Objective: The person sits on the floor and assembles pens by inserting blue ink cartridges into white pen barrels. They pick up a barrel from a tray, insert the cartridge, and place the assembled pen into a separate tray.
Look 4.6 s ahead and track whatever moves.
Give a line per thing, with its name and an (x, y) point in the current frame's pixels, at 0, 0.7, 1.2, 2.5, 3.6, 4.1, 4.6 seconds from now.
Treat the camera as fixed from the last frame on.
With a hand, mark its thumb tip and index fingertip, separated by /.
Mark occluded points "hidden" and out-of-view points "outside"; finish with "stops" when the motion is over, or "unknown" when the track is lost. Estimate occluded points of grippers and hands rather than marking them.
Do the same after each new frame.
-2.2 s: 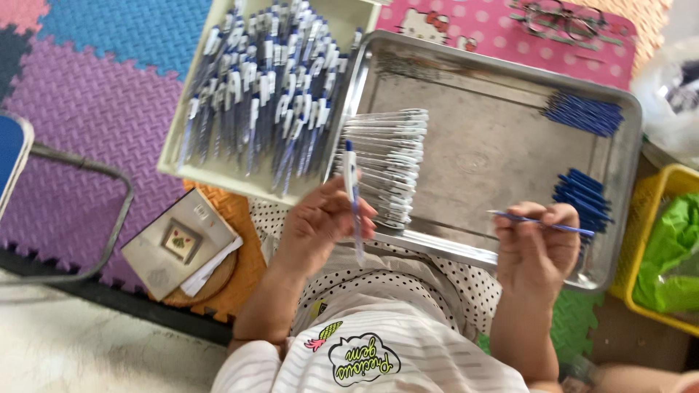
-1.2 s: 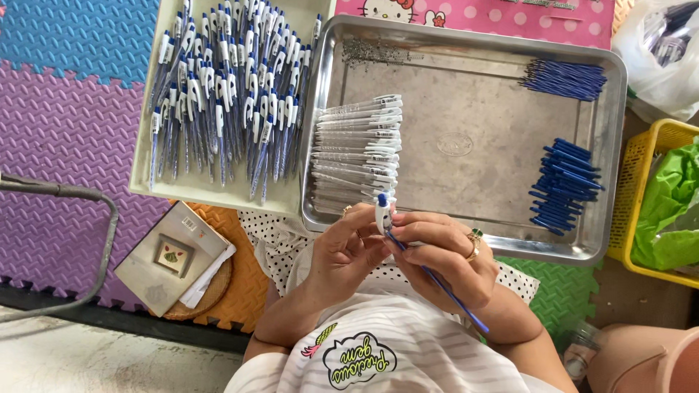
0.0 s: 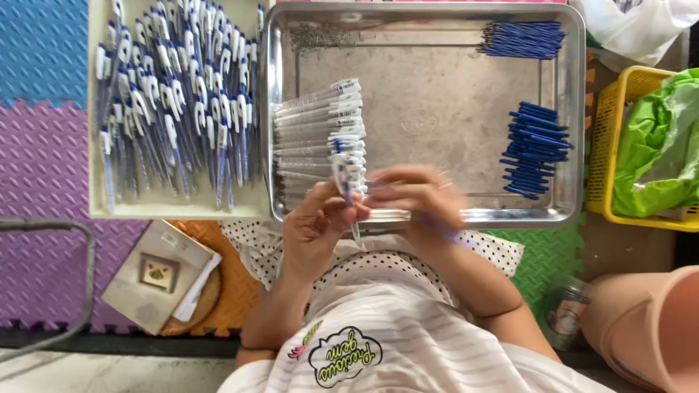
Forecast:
thin blue ink cartridge: (435, 224) (515, 154) (540, 206) (421, 179) (442, 176) (501, 146) (558, 39)
clear pen barrel with white clip: (349, 199) (402, 248) (388, 229) (335, 163) (369, 172) (325, 91) (288, 25)
dark blue pen plunger: (337, 147) (465, 167) (505, 175) hidden hidden hidden hidden
thin blue ink cartridge: hidden (399, 255) hidden hidden (398, 173) (465, 97) (518, 37)
left hand: (355, 210)/(345, 178) (393, 263)/(410, 230) (376, 252)/(388, 220) (318, 163)/(317, 156) (367, 174)/(369, 170) (355, 115)/(357, 112) (309, 34)/(306, 30)
right hand: (390, 194)/(376, 198) (484, 149)/(463, 154) (512, 183)/(515, 173) (402, 169)/(394, 164) (411, 172)/(409, 167) (483, 116)/(478, 116) (537, 33)/(536, 28)

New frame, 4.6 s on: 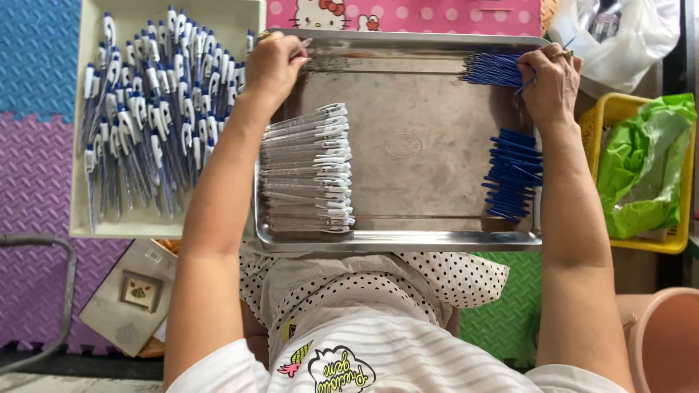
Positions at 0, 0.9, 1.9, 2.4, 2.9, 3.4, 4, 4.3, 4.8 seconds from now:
thin blue ink cartridge: (540, 71) (372, 243) (399, 246) (415, 248) (449, 286) (407, 293) (398, 308) (379, 308) (445, 217)
clear pen barrel with white clip: (284, 52) (320, 241) hidden hidden hidden hidden hidden hidden hidden
clear pen barrel with white clip: hidden hidden hidden (271, 222) (349, 262) (341, 252) (338, 256) (332, 250) (359, 249)
dark blue pen plunger: hidden hidden hidden (250, 175) (343, 208) (326, 225) (325, 251) (321, 244) (359, 203)
thin blue ink cartridge: hidden hidden hidden (279, 241) (351, 272) hidden hidden hidden hidden
left hand: (304, 61)/(301, 57) (290, 249)/(273, 222) (214, 181)/(203, 166) (265, 223)/(271, 210) (354, 278)/(367, 239) (350, 267)/(354, 232) (346, 260)/(345, 241) (337, 251)/(336, 235) (361, 260)/(366, 233)
right hand: (521, 65)/(519, 60) (345, 238)/(341, 234) outside (389, 239)/(385, 236) (389, 278)/(410, 282) (354, 263)/(367, 276) (351, 270)/(357, 281) (342, 269)/(346, 281) (432, 210)/(398, 201)

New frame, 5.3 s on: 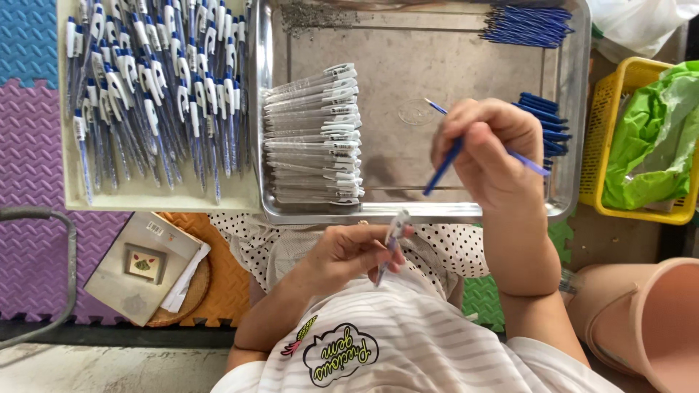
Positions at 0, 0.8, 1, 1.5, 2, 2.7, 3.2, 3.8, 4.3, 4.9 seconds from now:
thin blue ink cartridge: (488, 138) (580, 160) (570, 169) (423, 180) (413, 170) (434, 168) (512, 117) (573, 16) (370, 167) (352, 117)
clear pen barrel with white clip: (391, 247) (368, 222) (371, 222) (367, 200) (309, 147) (332, 146) (298, 72) outside (295, 165) (307, 113)
dark blue pen plunger: (444, 165) (544, 140) (540, 138) hidden hidden hidden hidden hidden hidden hidden
thin blue ink cartridge: hidden (369, 231) (371, 234) (366, 195) (360, 157) (385, 156) (450, 85) (518, 11) hidden hidden
left hand: (389, 254)/(403, 235) (366, 226)/(369, 195) (371, 226)/(372, 198) (359, 218)/(367, 182) (313, 147)/(321, 137) (359, 164)/(357, 140) (318, 66)/(311, 72) outside (272, 163)/(261, 152) (205, 156)/(187, 138)
right hand: (465, 131)/(440, 141) (554, 146)/(557, 144) (553, 150)/(559, 140) (396, 182)/(389, 165) (392, 159)/(381, 152) (412, 155)/(406, 148) (494, 95)/(494, 94) (548, 10)/outside (344, 159)/(336, 152) (326, 122)/(319, 107)

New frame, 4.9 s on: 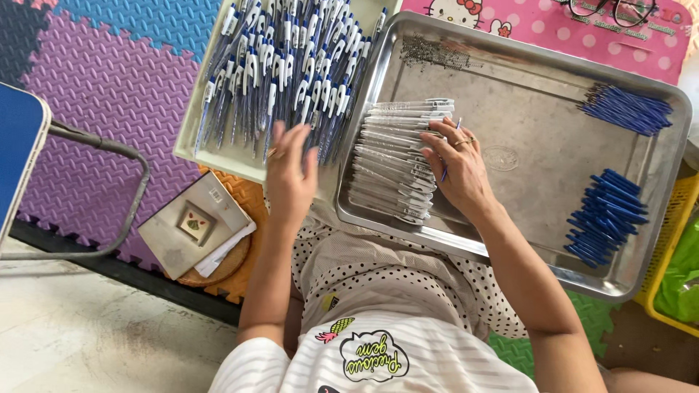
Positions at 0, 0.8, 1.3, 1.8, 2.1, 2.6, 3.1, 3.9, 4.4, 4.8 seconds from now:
thin blue ink cartridge: (449, 153) (495, 169) (531, 269) (498, 283) (484, 293) (460, 277) (454, 268) (585, 224) (663, 254) (550, 293)
clear pen barrel with white clip: hidden (348, 169) (416, 219) (426, 230) (427, 229) (425, 210) (418, 203) (446, 220) (469, 258) (440, 235)
dark blue pen plunger: hidden hidden (402, 185) (420, 206) (415, 207) (423, 181) (411, 176) (459, 188) (579, 225) (496, 233)
thin blue ink cartridge: hidden (350, 178) hidden hidden hidden hidden hidden hidden (463, 264) (439, 238)
left hand: (311, 150)/(305, 131) (339, 191)/(362, 172) (429, 241)/(424, 218) (434, 250)/(428, 227) (429, 246)/(425, 225) (422, 222)/(420, 205) (420, 224)/(418, 205) (442, 243)/(445, 225) (458, 274)/(474, 260) (433, 255)/(447, 236)
right hand: (424, 150)/(422, 136) (472, 153)/(467, 148) (470, 256)/(495, 260) (436, 240)/(454, 255) (434, 240)/(447, 255) (428, 221)/(432, 236) (422, 219)/(424, 227) (556, 206)/(516, 188) (614, 208)/(585, 205) (530, 245)/(521, 232)

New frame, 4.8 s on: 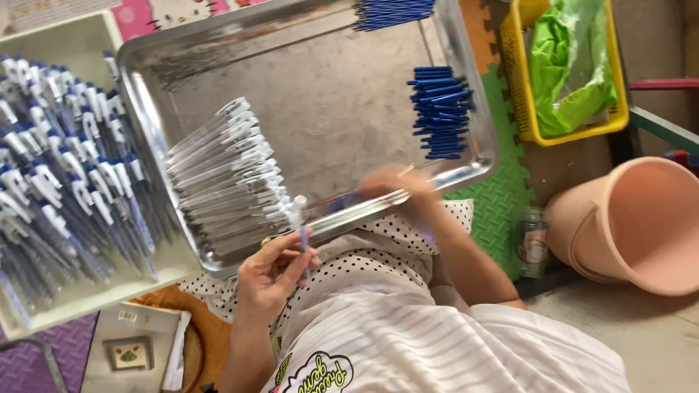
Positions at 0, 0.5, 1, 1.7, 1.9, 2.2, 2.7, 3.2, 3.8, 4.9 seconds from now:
thin blue ink cartridge: (421, 222) (476, 155) (374, 195) (383, 189) (383, 197) (363, 186) (422, 1) (371, 54) (280, 172) (289, 141)
clear pen barrel with white clip: (303, 237) (323, 224) (296, 210) (192, 232) (272, 221) (211, 148) (139, 61) (166, 138) (228, 184) hidden
dark blue pen plunger: (349, 200) (438, 117) hidden hidden hidden hidden hidden hidden hidden hidden
thin blue ink cartridge: (304, 240) hidden hidden (336, 185) (319, 195) (320, 177) (389, 0) hidden hidden hidden
left hand: (308, 258)/(309, 233) (322, 248)/(321, 227) (279, 233)/(276, 216) (154, 211)/(182, 201) (301, 212)/(300, 205) (287, 183)/(288, 176) (160, 49)/(161, 47) (140, 112)/(137, 111) (50, 353)/outside (132, 222)/(114, 218)
right hand: (382, 191)/(368, 185) (461, 124)/(438, 113) (343, 182)/(329, 182) (353, 181)/(347, 175) (344, 185)/(342, 179) (333, 171)/(329, 170) outside (352, 37)/(335, 37) (256, 170)/(248, 165) (264, 138)/(260, 130)

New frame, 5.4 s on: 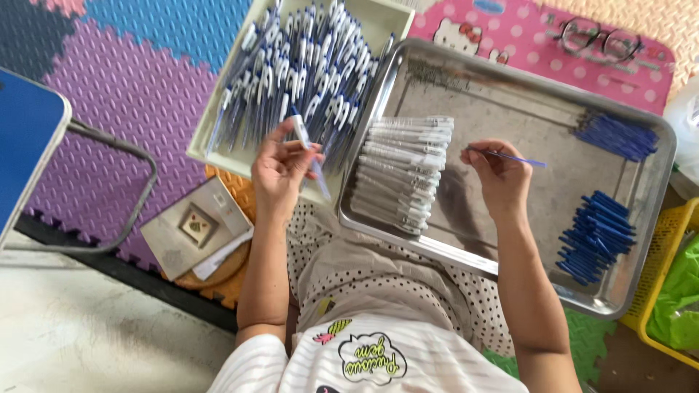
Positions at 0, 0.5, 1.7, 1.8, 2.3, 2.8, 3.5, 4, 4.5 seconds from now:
thin blue ink cartridge: (506, 157) (486, 276) (448, 290) (448, 291) (441, 283) (548, 245) (588, 193) (524, 257) (626, 276)
clear pen barrel with white clip: (311, 158) (401, 228) (399, 224) (399, 224) (399, 215) (410, 225) (439, 261) (437, 259) (441, 247)
dark blue pen plunger: (293, 112) (394, 186) (383, 213) (382, 213) (385, 203) (418, 184) (534, 197) (474, 237) (608, 245)
left hand: (315, 153)/(300, 132) (400, 237)/(399, 191) (400, 237)/(393, 207) (399, 238)/(391, 208) (399, 230)/(389, 201) (412, 233)/(414, 196) (442, 267)/(460, 241) (439, 267)/(451, 239) (441, 251)/(450, 227)
right hand: (474, 155)/(472, 151) (420, 246)/(431, 250) (410, 242)/(412, 248) (411, 244)/(412, 250) (413, 231)/(410, 243) (522, 219)/(476, 204) (569, 174)/(536, 178) (501, 243)/(505, 235) (621, 248)/(624, 248)

